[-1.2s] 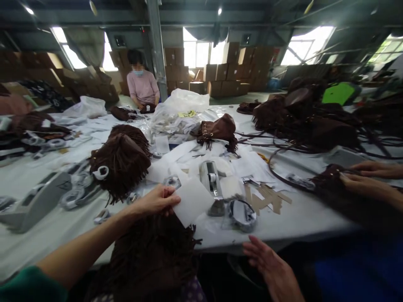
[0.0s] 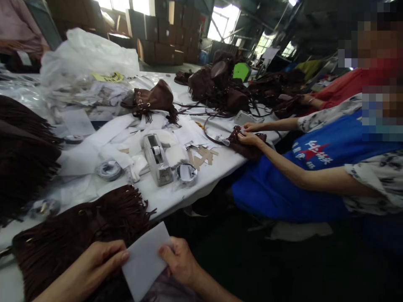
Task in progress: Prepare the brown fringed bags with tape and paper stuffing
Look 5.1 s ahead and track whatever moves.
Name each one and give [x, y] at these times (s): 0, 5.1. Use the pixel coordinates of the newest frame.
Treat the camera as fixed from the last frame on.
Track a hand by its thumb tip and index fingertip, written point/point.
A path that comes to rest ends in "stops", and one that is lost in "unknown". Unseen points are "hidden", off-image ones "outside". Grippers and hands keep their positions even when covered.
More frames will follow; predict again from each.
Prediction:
white foam wrapping sheet: [146, 260] [137, 220]
left hand: [129, 252]/[114, 269] [119, 223]/[130, 215]
right hand: [159, 243]/[162, 257] [186, 197]/[161, 208]

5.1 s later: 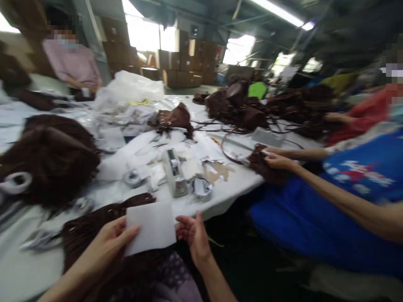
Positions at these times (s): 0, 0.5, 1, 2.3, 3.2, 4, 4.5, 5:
white foam wrapping sheet: [150, 227] [145, 250] [136, 260] [108, 223] [105, 233] [101, 233] [96, 226] [95, 228]
brown fringed bag: [110, 242] [110, 242] [102, 249] [106, 249] [107, 247] [105, 249] [104, 243] [105, 245]
left hand: [136, 227]/[144, 223] [79, 244]/[88, 251] [106, 217]/[98, 226] [104, 230]/[100, 243] [98, 223]/[108, 226] [102, 220]/[105, 230] [107, 224]/[105, 225] [103, 226]/[104, 227]
right hand: [195, 212]/[172, 221] [150, 240]/[151, 233] [141, 245]/[142, 238] [105, 220]/[107, 228] [103, 226]/[108, 229] [106, 236]/[101, 226] [102, 230]/[102, 225] [95, 236]/[90, 234]

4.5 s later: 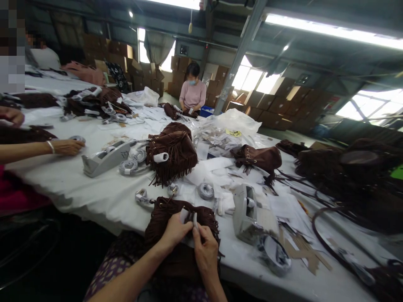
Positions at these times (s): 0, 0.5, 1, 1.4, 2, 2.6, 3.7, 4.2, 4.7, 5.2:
white foam wrapping sheet: [188, 219] [187, 220] [185, 226] [182, 228] [180, 220] [183, 225] [184, 221] [186, 226] [185, 227] [186, 230]
brown fringed bag: [182, 235] [182, 237] [180, 237] [179, 243] [181, 236] [179, 238] [180, 234] [180, 241] [179, 244] [179, 244]
strip of clear tape: hidden hidden hidden hidden hidden hidden hidden hidden [255, 224] [257, 233]
left hand: [192, 222]/[191, 222] [190, 222]/[189, 223] [189, 218]/[188, 218] [186, 220]/[185, 221] [182, 217]/[183, 217] [183, 228]/[190, 219] [189, 220]/[186, 229] [189, 226]/[188, 232] [188, 227]/[187, 233] [189, 228]/[187, 236]
right hand: [195, 227]/[192, 221] [190, 227]/[185, 222] [192, 217]/[191, 224] [186, 219]/[190, 229] [185, 212]/[187, 221] [185, 212]/[191, 223] [194, 211]/[194, 227] [257, 214]/[256, 222] [266, 220]/[261, 226] [257, 232]/[255, 235]

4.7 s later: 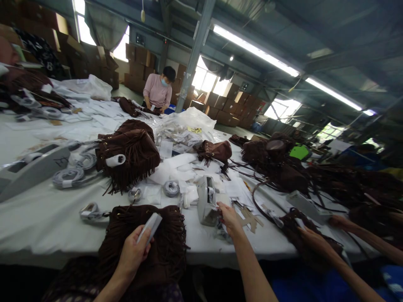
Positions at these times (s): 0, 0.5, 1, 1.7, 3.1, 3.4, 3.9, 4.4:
strip of clear tape: [213, 206] [215, 213] [218, 216] [216, 224] [155, 222] stops
left hand: [153, 226]/[153, 233] [153, 227]/[153, 235] [153, 227]/[153, 232] [151, 226]/[153, 231] [145, 220]/[148, 230] [147, 223]/[152, 232] [146, 222]/[147, 231] [149, 228]/[152, 232]
right hand: [221, 200]/[218, 206] [215, 212]/[214, 215] [216, 214]/[215, 219] [212, 220]/[213, 226] [157, 218]/[161, 221] [161, 219]/[160, 222] [158, 224]/[160, 231] [155, 220]/[159, 230]

